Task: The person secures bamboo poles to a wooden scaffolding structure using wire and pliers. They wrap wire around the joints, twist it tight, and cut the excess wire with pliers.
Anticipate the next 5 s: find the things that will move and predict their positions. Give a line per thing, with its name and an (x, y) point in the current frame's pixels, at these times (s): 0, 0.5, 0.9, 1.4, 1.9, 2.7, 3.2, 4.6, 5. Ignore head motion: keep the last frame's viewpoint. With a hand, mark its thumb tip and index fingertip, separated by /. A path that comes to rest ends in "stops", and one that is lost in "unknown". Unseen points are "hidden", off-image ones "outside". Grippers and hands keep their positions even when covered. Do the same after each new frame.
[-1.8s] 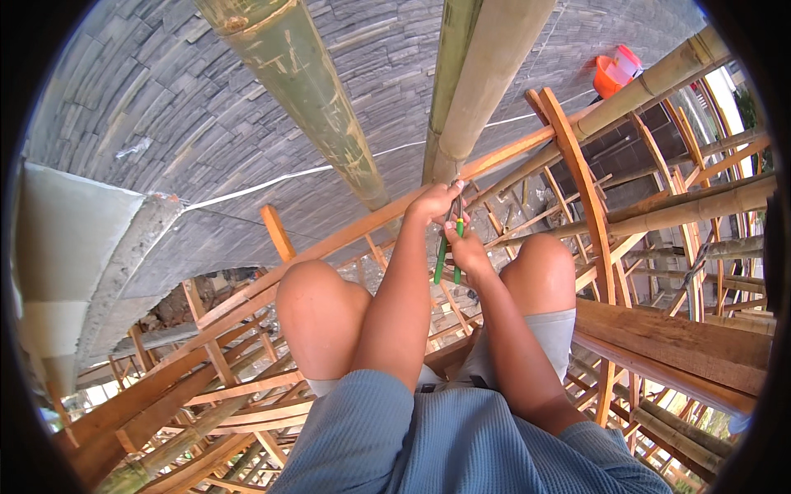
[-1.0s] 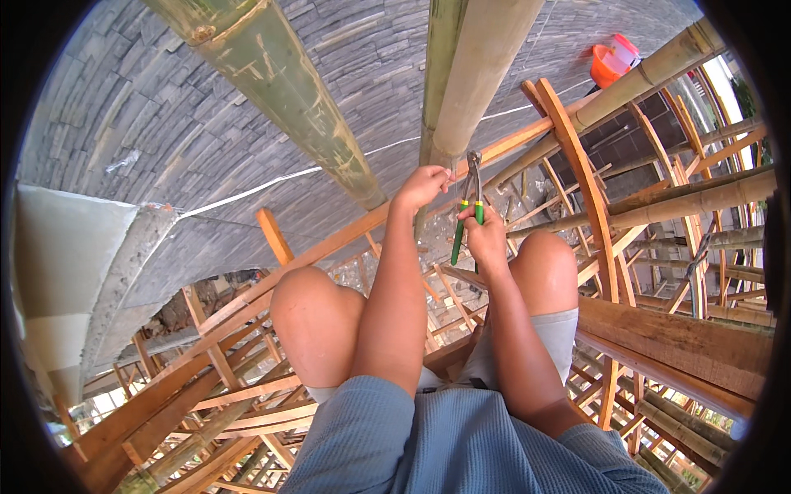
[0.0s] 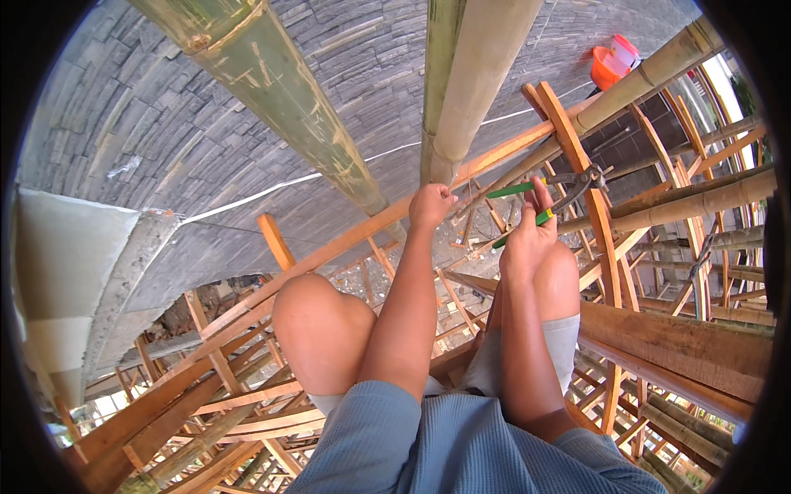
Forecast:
green-handled pliers: (552, 200) (466, 225) (457, 226) (453, 226) (452, 226) (448, 225) (480, 225) outside hidden
left hand: (459, 201)/(445, 197) (435, 181)/(436, 195) (435, 183)/(436, 196) (438, 185)/(441, 195) (441, 187)/(442, 196) (427, 177)/(429, 187) (460, 170)/(423, 117) unknown
right hand: (530, 200)/(539, 174) (466, 236)/(456, 220) (455, 239)/(446, 227) (450, 238)/(441, 225) (444, 234)/(441, 223) (439, 218)/(431, 236) (473, 216)/(467, 215) outside unknown

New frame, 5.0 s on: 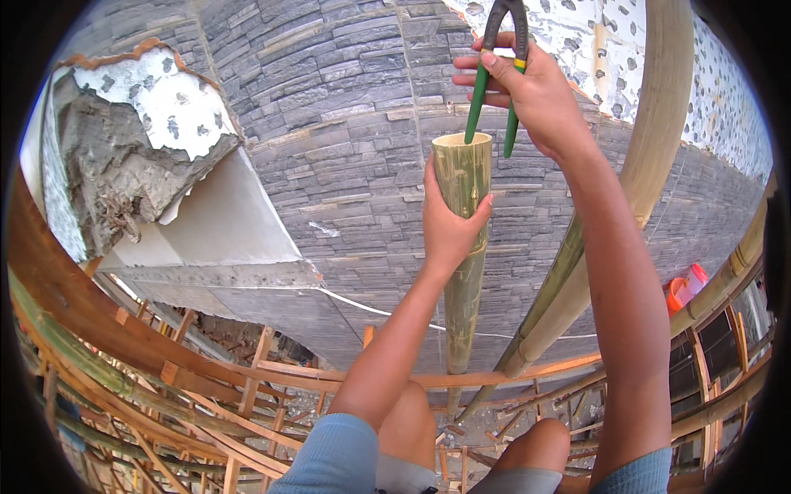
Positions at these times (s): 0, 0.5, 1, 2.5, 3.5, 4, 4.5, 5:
green-handled pliers: (501, 56) (493, 170) stops
left hand: (487, 199)/(435, 157) (482, 204)/(430, 170) (485, 209)/(433, 177) unknown
right hand: (491, 56)/(482, 52) (494, 82)/(489, 61) outside/(655, 8) (648, 61)/(654, 68) outside/(652, 2) (699, 60)/(706, 82) unknown

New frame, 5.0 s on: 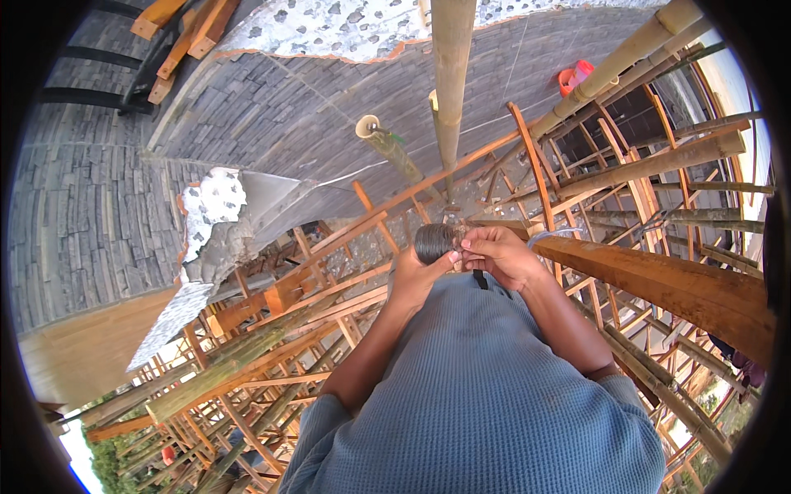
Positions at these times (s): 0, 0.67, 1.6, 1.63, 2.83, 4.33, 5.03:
bundle of dark tie wire: (434, 241) (435, 241) (428, 251) (427, 252) (428, 246) (416, 205) (107, 269)
thin strand of tie wire: hidden hidden hidden hidden hidden (441, 223) (594, 177)
left hand: (454, 254)/(452, 241) (456, 256)/(450, 240) (442, 254)/(445, 249) (441, 254)/(444, 250) (451, 251)/(445, 247) (444, 220)/(434, 212) (108, 302)/(127, 311)
right hand: (465, 241)/(462, 246) (469, 240)/(463, 244) (456, 253)/(455, 257) (456, 254)/(455, 257) (460, 255)/(462, 259) (438, 208)/(439, 221) (599, 167)/(591, 175)

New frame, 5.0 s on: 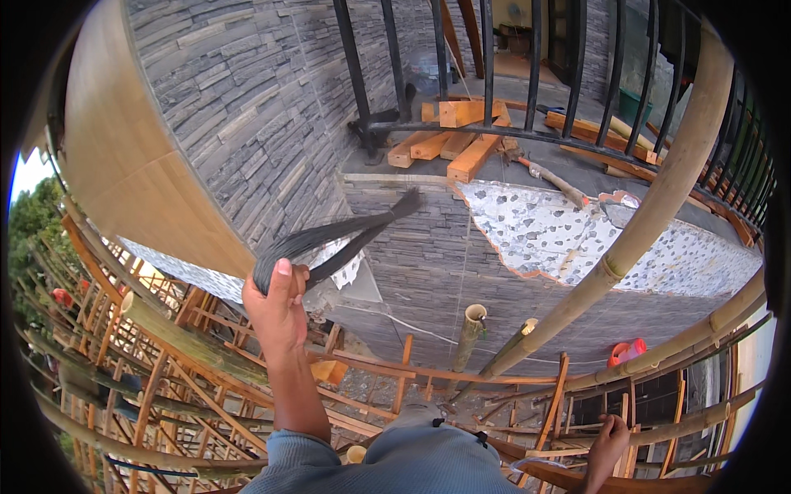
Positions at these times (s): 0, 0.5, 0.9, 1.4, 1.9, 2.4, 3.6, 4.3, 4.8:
bundle of dark tie wire: (319, 245) (317, 76) (364, 99) (408, 122) stops
thin strand of tie wire: (606, 422) (592, 428) (566, 437) (530, 417) (524, 333) (492, 379) (481, 401) (531, 394) (521, 352)
left hand: (281, 255)/(285, 280) (307, 85)/(320, 107) (373, 109)/(341, 107) (520, 421)/(521, 417) (515, 270)/(508, 285) (466, 325)/(458, 332) (474, 329)/(459, 337) (492, 341)/(476, 341) (489, 298)/(473, 302)
right hand: (612, 417)/(604, 421) (599, 423)/(593, 420) (575, 433)/(567, 435) (539, 421)/(537, 412) (540, 407)/(546, 388) (516, 436)/(512, 430) (511, 475)/(503, 467) (572, 436)/(572, 426) (564, 396)/(560, 386)

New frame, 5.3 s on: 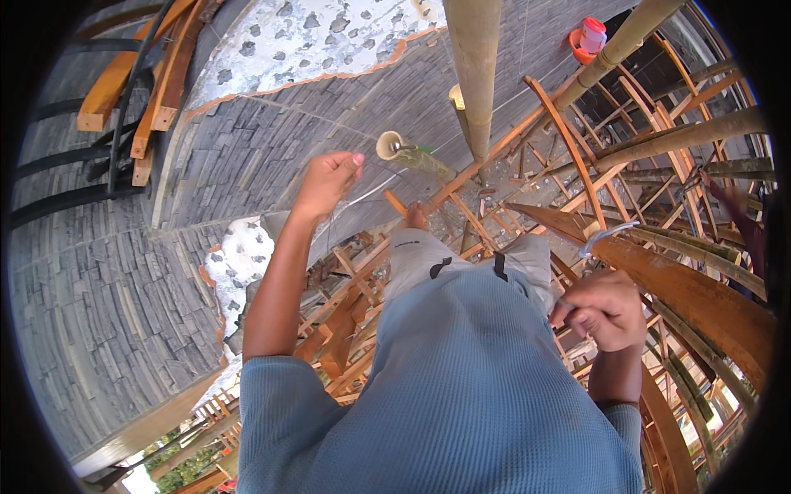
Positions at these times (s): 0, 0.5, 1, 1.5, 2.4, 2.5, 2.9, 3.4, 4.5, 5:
thin strand of tie wire: (451, 235) (420, 206) (443, 204) (463, 247) (460, 393) (542, 369) (445, 373) (452, 379) (489, 328) (513, 353)
left hand: (361, 154)/(355, 179) (356, 138)/(349, 165) (356, 124)/(343, 150) (362, 262)/(359, 294) (322, 279)/(328, 294) (408, 305)/(394, 314) (341, 329)/(349, 346) (357, 358)/(356, 365) (348, 264)/(368, 253) (510, 370)/(502, 355)
right hand: (571, 318)/(560, 313) (517, 289)/(511, 290) (535, 294)/(526, 293) (569, 247)/(563, 242) (597, 453)/(589, 447) (731, 383)/(709, 383) (561, 408)/(555, 403) (561, 400)/(558, 397) (615, 378)/(607, 370) (530, 408)/(523, 385)

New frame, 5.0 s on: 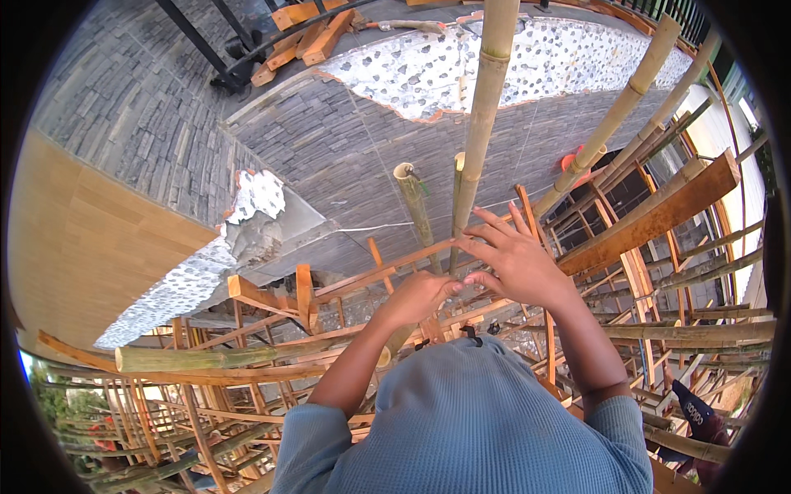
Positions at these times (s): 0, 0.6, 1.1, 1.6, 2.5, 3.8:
thin strand of tie wire: (461, 279) (457, 287) (457, 294) (471, 300) (471, 325) (464, 288)
left hand: (458, 286)/(451, 289) (433, 306)/(435, 312) (436, 279)/(441, 294) (457, 310)/(455, 322) (451, 329)/(448, 346) (405, 308)/(400, 308)
right hand: (477, 267)/(473, 247) (492, 274)/(481, 266) (496, 301)/(487, 299) (495, 290)/(492, 283) (499, 331)/(500, 333) (522, 268)/(522, 278)

